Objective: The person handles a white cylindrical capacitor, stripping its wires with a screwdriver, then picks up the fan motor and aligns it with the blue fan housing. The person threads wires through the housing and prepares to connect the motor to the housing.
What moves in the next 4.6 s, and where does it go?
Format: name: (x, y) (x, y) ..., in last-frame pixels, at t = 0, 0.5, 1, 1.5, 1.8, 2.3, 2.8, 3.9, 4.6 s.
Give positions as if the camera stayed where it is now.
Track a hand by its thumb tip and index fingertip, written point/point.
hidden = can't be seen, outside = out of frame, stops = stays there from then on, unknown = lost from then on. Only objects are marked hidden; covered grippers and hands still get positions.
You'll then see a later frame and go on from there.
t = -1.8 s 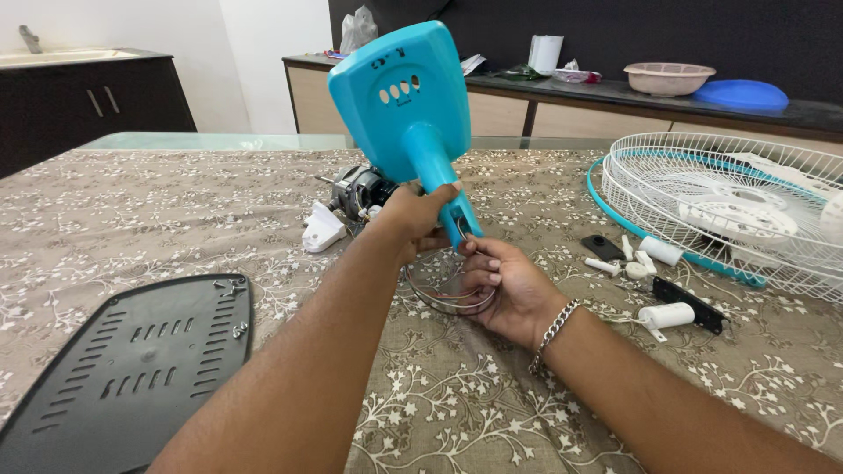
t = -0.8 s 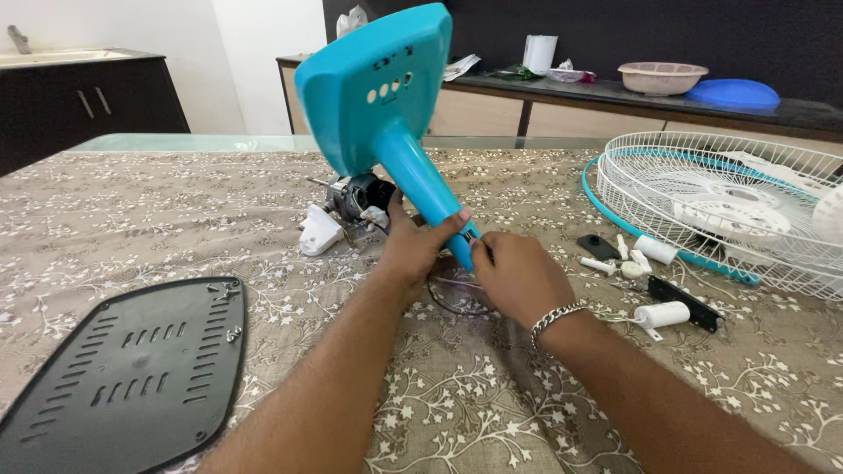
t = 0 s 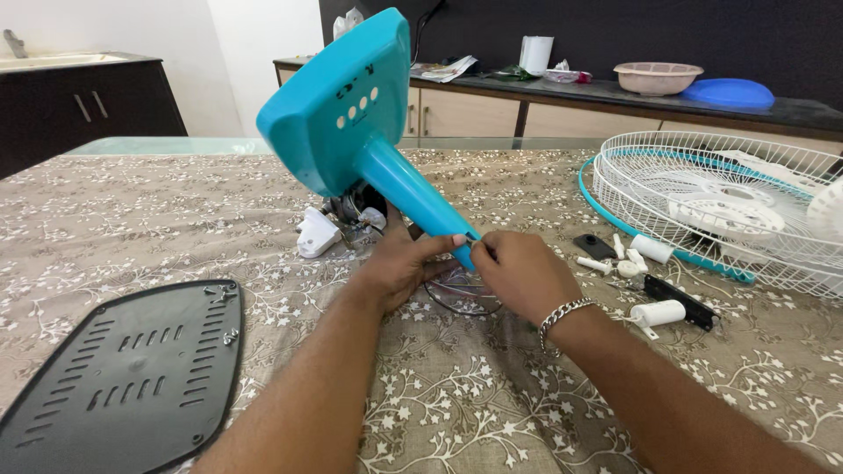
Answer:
blue plastic fan housing: (362, 142) (330, 156) (337, 154) (347, 136) (353, 128) (360, 126) (342, 130) (341, 134) (305, 144)
bundle of coloured motor wires: (458, 300) (456, 296) (454, 296) (454, 296) (456, 293) (461, 280) (464, 277) (460, 283) (445, 273)
left hand: (455, 245)/(402, 185) (448, 223)/(434, 210) (463, 234)/(437, 208) (464, 225)/(418, 191) (460, 225)/(413, 186) (448, 208)/(407, 179) (439, 204)/(406, 179) (456, 232)/(406, 193) (435, 212)/(404, 195)
right hand: (477, 247)/(484, 266) (478, 246)/(486, 253) (473, 244)/(484, 251) (471, 235)/(491, 240) (470, 233)/(487, 232) (483, 221)/(483, 227) (472, 228)/(468, 228) (468, 239)/(497, 242) (463, 247)/(477, 238)

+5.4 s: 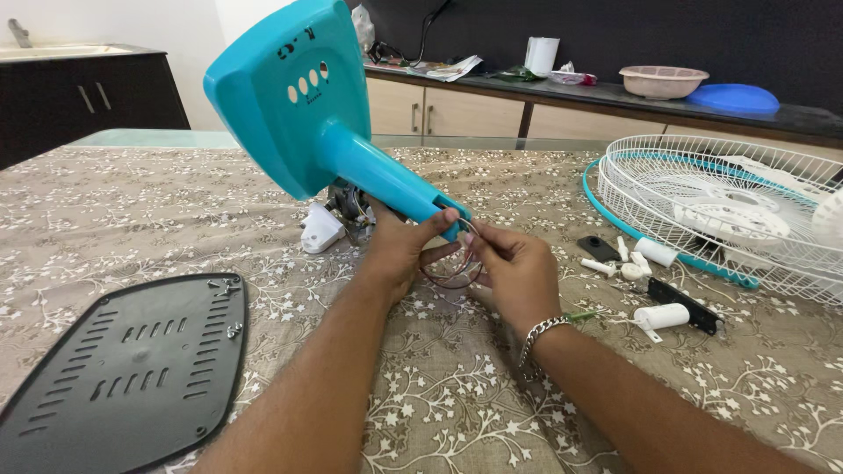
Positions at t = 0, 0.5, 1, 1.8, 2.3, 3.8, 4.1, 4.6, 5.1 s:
blue plastic fan housing: (324, 132) (333, 123) (342, 124) (334, 123) (333, 120) (361, 121) (371, 119) (325, 127) (337, 101)
bundle of coloured motor wires: (452, 269) (452, 275) (452, 273) (450, 268) (445, 262) (456, 268) (454, 268) (456, 241) (456, 255)
left hand: (454, 215)/(396, 179) (461, 226)/(370, 183) (460, 226)/(380, 183) (445, 218)/(411, 178) (443, 201)/(408, 173) (454, 222)/(396, 183) (459, 231)/(401, 178) (445, 200)/(404, 179) (453, 210)/(395, 162)
right hand: (468, 240)/(468, 230) (466, 245)/(457, 253) (467, 241)/(467, 243) (461, 241)/(458, 239) (452, 243)/(466, 236) (470, 237)/(501, 230) (468, 234)/(510, 241) (440, 258)/(465, 251) (470, 236)/(463, 231)

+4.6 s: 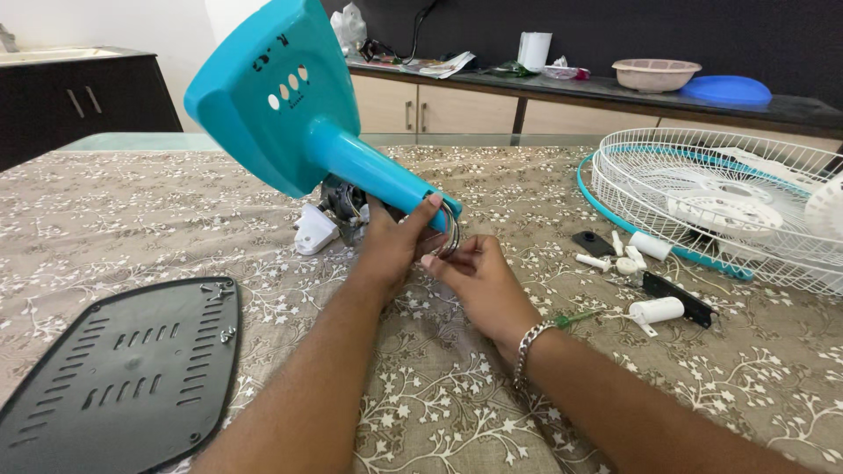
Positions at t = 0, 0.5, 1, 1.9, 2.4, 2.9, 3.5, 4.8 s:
blue plastic fan housing: (314, 129) (325, 103) (339, 77) (445, 167) (472, 239) (491, 268) (513, 272) (558, 260)
bundle of coloured motor wires: (448, 241) (448, 256) (443, 259) hidden hidden hidden hidden (421, 271)
left hand: (436, 201)/(395, 179) (444, 210)/(386, 163) (444, 226)/(376, 162) (437, 243)/(421, 192) (442, 235)/(430, 193) (447, 244)/(440, 208) (453, 255)/(445, 219) (426, 288)/(409, 260)
right hand: (432, 259)/(457, 251) (462, 236)/(456, 231) (461, 240)/(456, 242) (460, 253)/(455, 253) (568, 114)/(522, 149) (521, 177)/(504, 166) (488, 234)/(483, 222) (559, 216)/(566, 198)

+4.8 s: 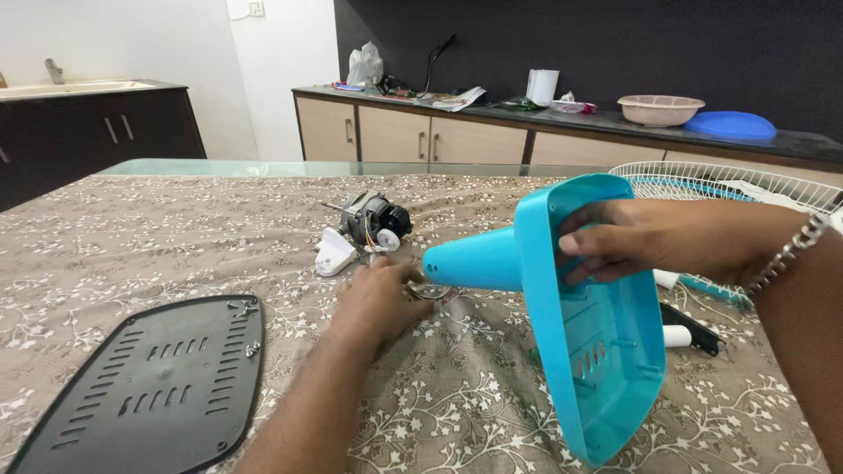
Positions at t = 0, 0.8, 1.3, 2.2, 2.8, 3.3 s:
blue plastic fan housing: (560, 283) (567, 238) (574, 227) (565, 221) (574, 221) (561, 229)
bundle of coloured motor wires: (429, 292) (427, 258) (403, 233) (396, 239) (391, 233) (384, 229)
left hand: (434, 309)/(418, 282) (428, 262)/(419, 259) (408, 241)/(400, 231) (362, 241)/(385, 261) (375, 223)/(377, 231) (357, 219)/(372, 229)
right hand: (560, 242)/(567, 224) (574, 165)/(618, 99) (597, 125)/(585, 156) (592, 111)/(572, 149) (599, 114)/(597, 120) (588, 138)/(593, 126)

